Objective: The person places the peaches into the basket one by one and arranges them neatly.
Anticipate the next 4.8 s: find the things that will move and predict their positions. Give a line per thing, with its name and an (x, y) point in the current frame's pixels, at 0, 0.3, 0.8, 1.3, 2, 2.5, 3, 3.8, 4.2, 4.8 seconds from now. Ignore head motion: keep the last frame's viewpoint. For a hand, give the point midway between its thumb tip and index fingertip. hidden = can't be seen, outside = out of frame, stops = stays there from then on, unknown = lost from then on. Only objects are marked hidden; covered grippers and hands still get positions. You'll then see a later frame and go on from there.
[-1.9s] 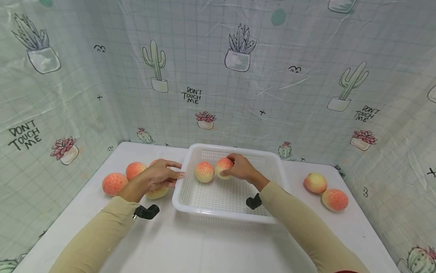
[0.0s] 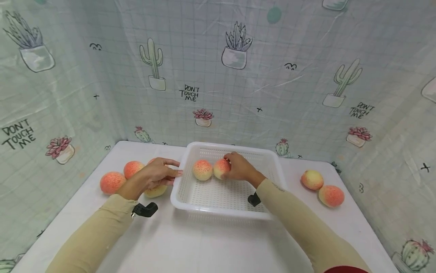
right hand: (221, 169) (222, 168) (224, 167) (237, 157) (267, 146) (293, 149) (326, 165) (333, 192) (334, 195) (334, 196)

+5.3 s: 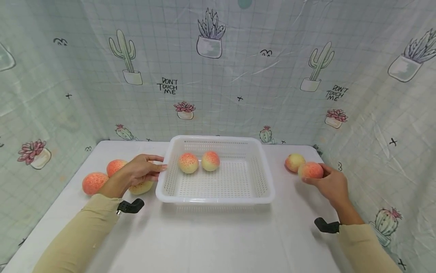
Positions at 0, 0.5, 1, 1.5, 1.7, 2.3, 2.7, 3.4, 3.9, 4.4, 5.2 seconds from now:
pink and yellow peach: (311, 171) (303, 168) (295, 164) (288, 161) (285, 160) (276, 157) (271, 155) (260, 151) (253, 149) (248, 149) (241, 151)
right hand: (310, 172) (303, 167) (293, 164) (287, 161) (285, 160) (278, 157) (273, 155) (262, 152) (255, 149) (250, 150) (244, 151)

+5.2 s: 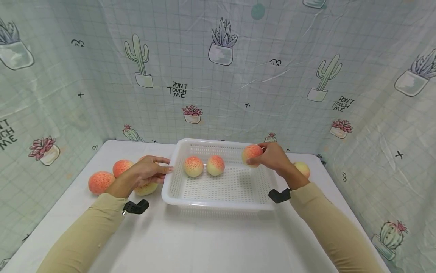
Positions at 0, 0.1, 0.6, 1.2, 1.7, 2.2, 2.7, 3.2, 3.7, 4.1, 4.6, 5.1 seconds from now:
pink and yellow peach: (253, 155) (252, 155) (249, 155) (245, 156) (242, 155) (240, 158) (238, 159) (237, 162) (236, 164) stops
right hand: (250, 156) (249, 156) (248, 155) (243, 155) (241, 155) (239, 158) (236, 161) (235, 164) stops

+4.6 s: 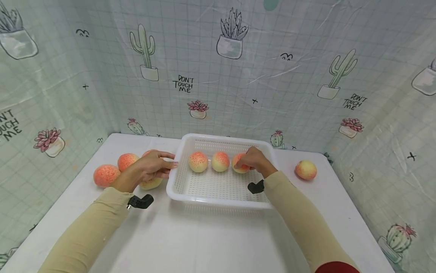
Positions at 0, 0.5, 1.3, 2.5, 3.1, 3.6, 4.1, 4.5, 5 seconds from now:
right hand: (240, 165) (239, 164) (239, 164) (253, 152) (274, 146) (297, 151) (316, 160) (315, 167) (309, 169)

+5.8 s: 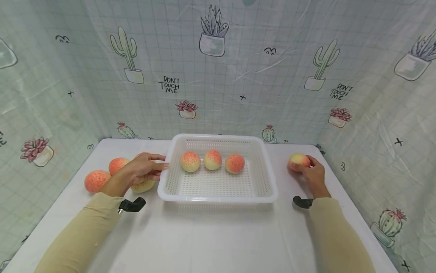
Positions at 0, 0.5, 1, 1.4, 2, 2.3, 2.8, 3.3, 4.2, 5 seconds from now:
pink and yellow peach: (299, 162) (295, 158) (293, 154) (289, 152) (279, 149) (273, 149) (265, 150) (257, 151) (236, 154) (222, 157)
right hand: (299, 160) (295, 155) (290, 152) (286, 150) (278, 148) (272, 148) (265, 148) (257, 150) (237, 153) (222, 158)

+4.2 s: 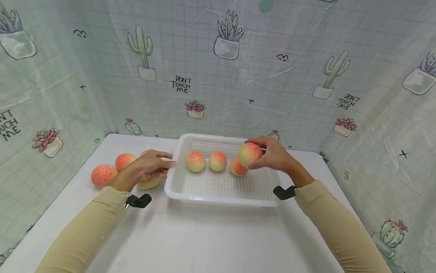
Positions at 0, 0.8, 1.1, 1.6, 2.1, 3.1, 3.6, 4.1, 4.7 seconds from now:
pink and yellow peach: (250, 155) (235, 158) (230, 160) (223, 163) (216, 164) (203, 165) (201, 167) (199, 169) (197, 171)
right hand: (245, 155) (230, 159) (225, 162) (218, 164) (210, 166) (199, 166) (197, 168) (196, 171) (193, 173)

